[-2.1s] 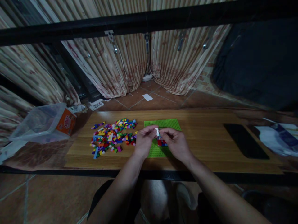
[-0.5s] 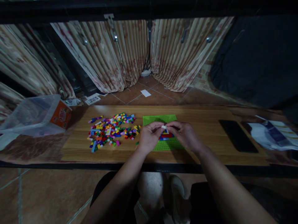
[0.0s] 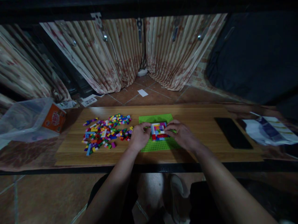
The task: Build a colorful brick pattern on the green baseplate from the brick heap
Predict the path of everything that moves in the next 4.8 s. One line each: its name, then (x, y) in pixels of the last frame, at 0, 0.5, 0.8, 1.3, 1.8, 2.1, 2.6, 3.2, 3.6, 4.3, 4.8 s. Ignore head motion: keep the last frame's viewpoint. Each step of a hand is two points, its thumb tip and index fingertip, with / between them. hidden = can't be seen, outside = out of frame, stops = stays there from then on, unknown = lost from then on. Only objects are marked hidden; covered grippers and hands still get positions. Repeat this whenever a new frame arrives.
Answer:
left hand: (150, 129)/(154, 127) (153, 131)/(156, 129) (156, 132)/(154, 126) (155, 132)/(153, 125) (156, 133)/(153, 124) (154, 132)/(153, 124) (158, 132)/(153, 123) (158, 132)/(153, 123) (158, 132)/(153, 123) (159, 133)/(162, 134) (160, 134)/(163, 137)
right hand: (165, 132)/(163, 134) (163, 134)/(160, 135) (164, 134)/(161, 136) (171, 127)/(167, 128) (168, 130)/(166, 130) (166, 130)/(166, 130) (165, 131)/(166, 131) (165, 131)/(166, 131) (165, 129)/(165, 133) (164, 132)/(165, 132) (163, 132)/(164, 131)

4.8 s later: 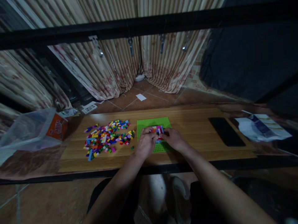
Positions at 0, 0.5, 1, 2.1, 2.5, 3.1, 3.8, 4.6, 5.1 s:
left hand: (157, 136)/(160, 139) (153, 139)/(154, 132) (160, 146)/(159, 136) (115, 137)/(119, 132) (101, 151)/(104, 147) (102, 140)/(103, 140) (150, 134)/(151, 132) (145, 132)/(146, 130) (147, 134)/(149, 132)
right hand: (160, 134)/(161, 133) (164, 128)/(163, 133) (160, 131)/(161, 133) (165, 129)/(166, 133) (165, 128)/(166, 130) (166, 124)/(165, 126) (152, 131)/(148, 132) (163, 132)/(159, 133) (163, 133)/(159, 138)

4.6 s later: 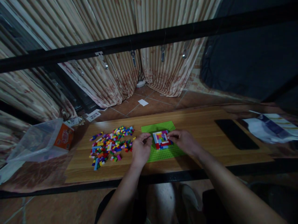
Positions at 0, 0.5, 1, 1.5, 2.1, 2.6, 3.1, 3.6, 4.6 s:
left hand: (151, 138)/(151, 136) (153, 141)/(155, 138) (160, 148)/(165, 142) (167, 153)/(171, 145) (168, 153)/(172, 142) (169, 155)/(175, 144) (175, 153)/(174, 142) unknown
right hand: (169, 138)/(166, 139) (169, 139)/(166, 144) (168, 139)/(165, 145) (170, 140)/(165, 144) (171, 138)/(168, 137) (169, 139)/(169, 139) (170, 139)/(169, 139) (170, 139)/(168, 139) (159, 141)/(155, 141)

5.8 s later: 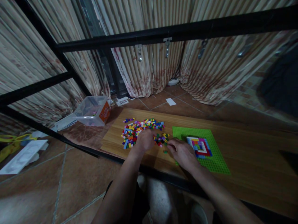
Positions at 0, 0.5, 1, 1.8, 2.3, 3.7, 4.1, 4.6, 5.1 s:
small green brick: (165, 152) (165, 152) (165, 152) (185, 147) (199, 144) stops
left hand: (151, 139)/(157, 135) (163, 138)/(165, 141) (161, 137)/(162, 141) (158, 133)/(158, 135) (164, 132)/(165, 134) (168, 137)/(169, 139) (162, 138)/(165, 139) (163, 144)/(166, 142) (162, 142)/(167, 141)
right hand: (170, 145)/(168, 147) (176, 141)/(171, 141) (170, 148)/(167, 149) (192, 141)/(187, 142) (201, 144)/(198, 146) (201, 144)/(197, 140) (201, 144)/(197, 140) (204, 140)/(200, 139) (203, 141)/(198, 140)

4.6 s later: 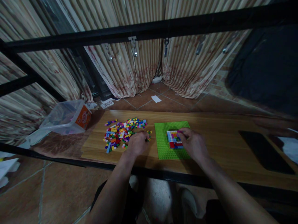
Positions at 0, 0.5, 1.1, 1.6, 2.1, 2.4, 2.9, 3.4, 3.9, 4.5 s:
left hand: (146, 142)/(149, 140) (145, 140)/(150, 138) (164, 139)/(168, 132) (168, 140)/(170, 132) (165, 140)/(168, 135) (165, 140)/(167, 135) (166, 141)/(167, 137) (172, 146)/(170, 138) stops
right hand: (180, 133)/(178, 132) (180, 133)/(176, 133) (168, 137)/(165, 139) (182, 135)/(180, 136) (180, 138)/(179, 140) (180, 139)/(179, 142) stops

